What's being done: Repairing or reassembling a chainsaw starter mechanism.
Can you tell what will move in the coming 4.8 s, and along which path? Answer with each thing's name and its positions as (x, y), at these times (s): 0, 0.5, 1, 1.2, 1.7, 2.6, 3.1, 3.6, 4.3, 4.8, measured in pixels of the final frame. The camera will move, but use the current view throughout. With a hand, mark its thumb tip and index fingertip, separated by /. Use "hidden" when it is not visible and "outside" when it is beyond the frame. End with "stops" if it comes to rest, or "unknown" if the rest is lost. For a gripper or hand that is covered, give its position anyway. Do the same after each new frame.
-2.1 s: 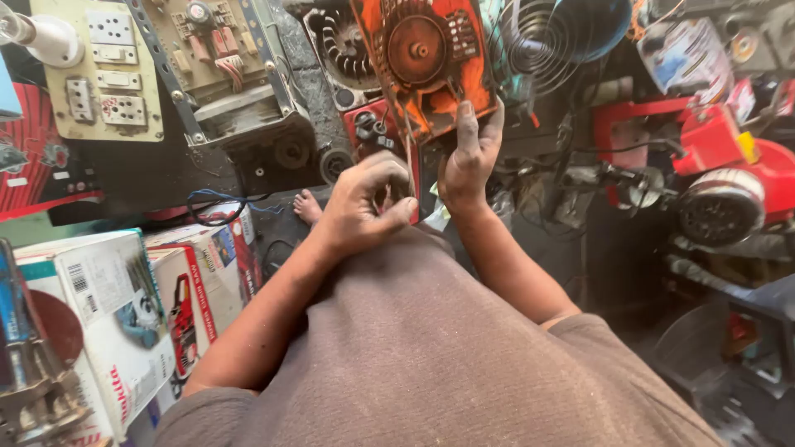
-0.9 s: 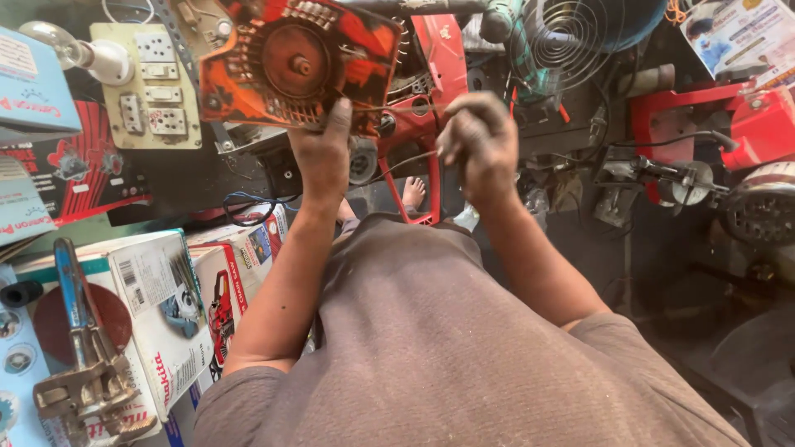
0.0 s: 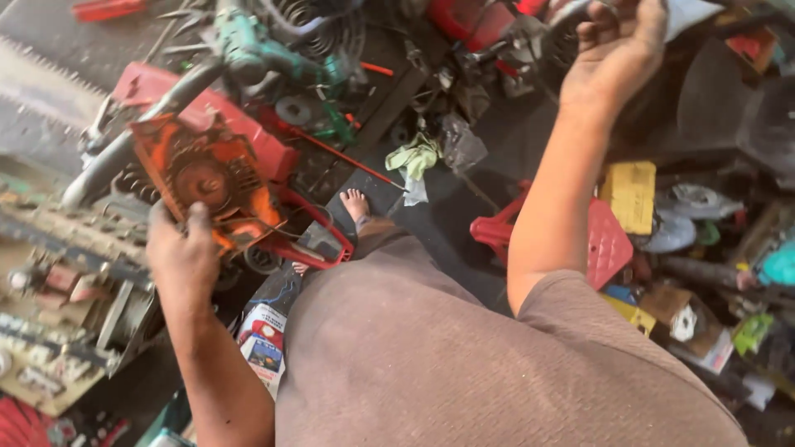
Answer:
orange starter housing cover: (205, 184) (210, 176) (233, 174) (238, 191) (251, 222) (243, 207) (237, 213) stops
white spring cover disc: hidden hidden (541, 73) (322, 150) (231, 199) (244, 206) (237, 213) (235, 221) (241, 230) (237, 233)
thin starter pull cord: (288, 233) (324, 221) (318, 197) (310, 201) (290, 229) (293, 229) (290, 234) (292, 238) (318, 232) (315, 230)
left hand: (199, 208)/(181, 200) (195, 197)/(182, 183) (228, 203)/(203, 190) (239, 221)/(213, 208) (260, 248)/(218, 238) (247, 241)/(222, 228) (241, 243)/(215, 231) (247, 243)/(215, 232) stops

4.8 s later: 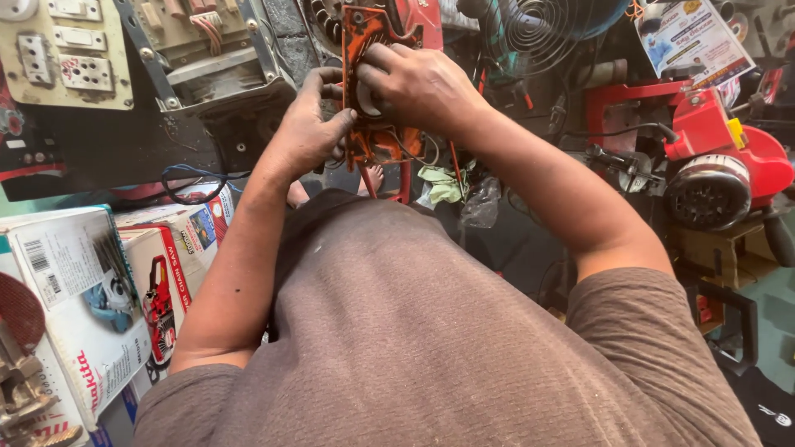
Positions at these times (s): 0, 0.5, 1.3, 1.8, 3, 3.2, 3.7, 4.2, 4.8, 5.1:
orange starter housing cover: (373, 87) (367, 89) (367, 85) (363, 72) (366, 77) (360, 74) (352, 81) (355, 78) (374, 67) (373, 74)
white spring cover disc: (368, 94) hidden hidden (363, 73) (364, 80) (360, 74) (354, 81) (356, 78) (369, 68) (366, 74)
thin starter pull cord: (416, 151) (420, 162) (394, 138) (378, 122) (374, 127) (369, 124) (364, 132) (367, 127) (387, 109) (389, 114)
left hand: (354, 114)/(345, 78) (345, 103)/(339, 68) (354, 104)/(348, 67) (345, 96)/(341, 64) (352, 85)/(347, 59) (350, 84)/(347, 63) (347, 95)/(348, 77) (348, 74)/(346, 60) (350, 89)/(319, 47) (304, 169)/(288, 150)
right hand: (378, 100)/(367, 75) (367, 109)/(355, 80) (370, 91)/(362, 72) (384, 84)/(420, 18) (366, 86)/(409, 38) (369, 83)/(408, 29) (360, 94)/(403, 10) (368, 85)/(399, 33) (400, 66)/(420, 7) (408, 64)/(419, 19)

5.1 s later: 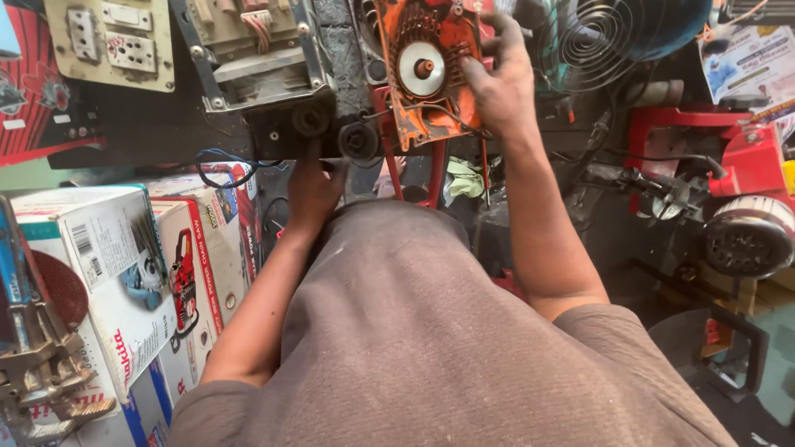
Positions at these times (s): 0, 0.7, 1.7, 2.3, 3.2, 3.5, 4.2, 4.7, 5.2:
orange starter housing cover: (429, 68) (426, 46) stops
white spring cover disc: (422, 68) (422, 42) (439, 47) (439, 47) hidden hidden hidden hidden hidden
dark round rope pulley: (359, 140) (327, 156) (397, 115) (440, 115) (416, 31) (409, 29) (422, 40) (425, 46) (425, 38)
thin starter pull cord: (442, 114) (432, 95) (445, 126) stops
left hand: (343, 156)/(329, 134) (356, 174)/(319, 135) (401, 132)/(358, 119) (411, 143)/(391, 103) (414, 92)/(363, 22) (411, 85)/(369, 15) (394, 83)/(375, 20) (414, 89)/(385, 18) (390, 120)/(367, 71)
right hand: (467, 62)/(487, 17) (466, 70)/(497, 26) (420, 192)/(413, 142) (449, 136)/(453, 79) (436, 27)/outside (428, 45)/outside (429, 79)/outside (437, 69)/(429, 15) (440, 68)/(430, 18)

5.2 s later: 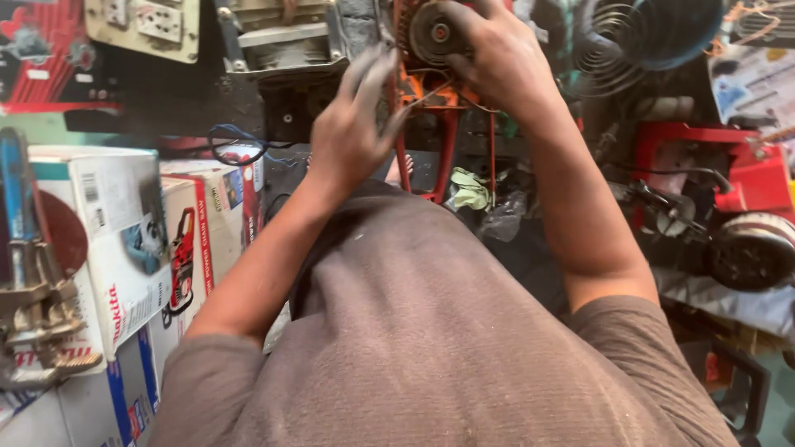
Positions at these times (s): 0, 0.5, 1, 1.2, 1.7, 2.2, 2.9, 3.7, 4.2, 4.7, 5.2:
yellowish plastic ratchet cam: (319, 102) (319, 102) (322, 107) (331, 122) (410, 118) (466, 87) (464, 40) (443, 42) stops
left hand: (402, 110)/(384, 60) (323, 127)/(305, 101) (327, 129)/(320, 104) (344, 135)/(324, 111) (388, 121)/(404, 121) (461, 116)/(455, 87) (459, 102)/(423, 26) (450, 85)/(425, 18) (445, 79)/(421, 18) (447, 82)/(421, 16) (443, 81)/(418, 8)
right hand: (453, 62)/(446, 12) (490, 61)/(497, 42) (517, 78)/(525, 60) (503, 91)/(509, 76) (392, 152)/(405, 76) (466, 106)/(474, 64) (465, 54)/(469, 22) (448, 58)/(448, 32) (439, 50)/(464, 34) (442, 59)/(465, 35) (448, 60)/(442, 13)

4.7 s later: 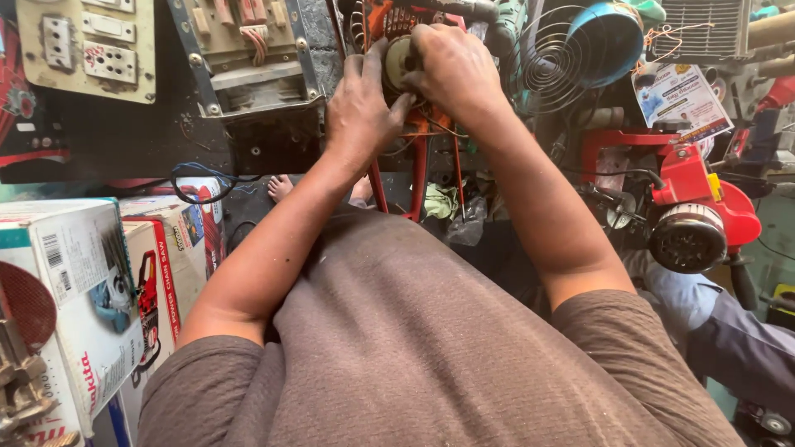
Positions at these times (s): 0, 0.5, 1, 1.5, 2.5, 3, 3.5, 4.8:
thin starter pull cord: (435, 125) (435, 125) (435, 125) (435, 125) (416, 138) (431, 122) (378, 130) (473, 57)
left hand: (410, 100)/(380, 39) (406, 100)/(376, 31) (404, 97)/(369, 27) (380, 152)/(350, 100) (390, 123)/(407, 115) (387, 152)/(414, 135) (356, 134)/(359, 124) (322, 130)/(318, 123)
right hand: (403, 79)/(424, 55) (409, 80)/(401, 36) (405, 77)/(427, 31) (413, 79)/(417, 37) (452, 145)/(460, 129) (401, 167)/(399, 154) (393, 147)/(381, 113) (559, 10)/outside

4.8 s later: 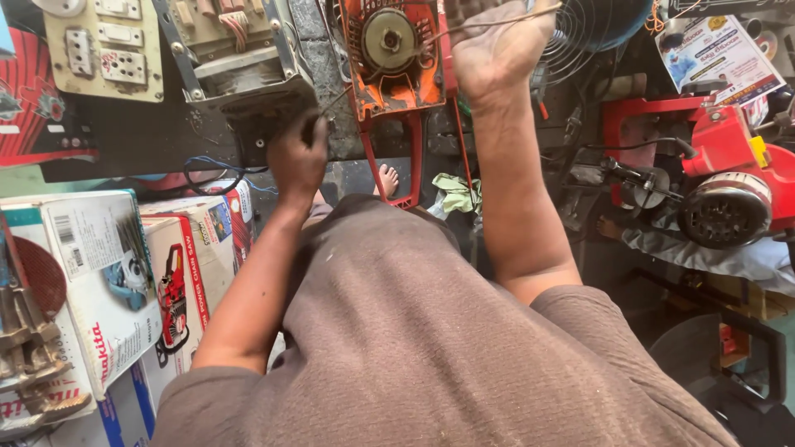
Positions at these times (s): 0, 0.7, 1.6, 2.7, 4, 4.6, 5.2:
thin starter pull cord: (453, 29) (461, 69) (475, 101) (482, 101) (469, 100) (487, 104) (487, 104)
small screw with washer: (260, 143) (260, 143) (260, 143) (285, 144) hidden (367, 150) (349, 144)
left hand: (323, 119)/(319, 113) (270, 162)/(276, 167) (265, 143)/(254, 141) (283, 151)/(284, 138) (292, 151)/(283, 150) (366, 159)/(369, 158) (346, 146)/(349, 128)
right hand: outside (546, 22)/outside (507, 64)/(521, 46) (525, 56)/(529, 49) (481, 92)/(484, 85) (379, 160)/(374, 146) (363, 159)/(361, 145)

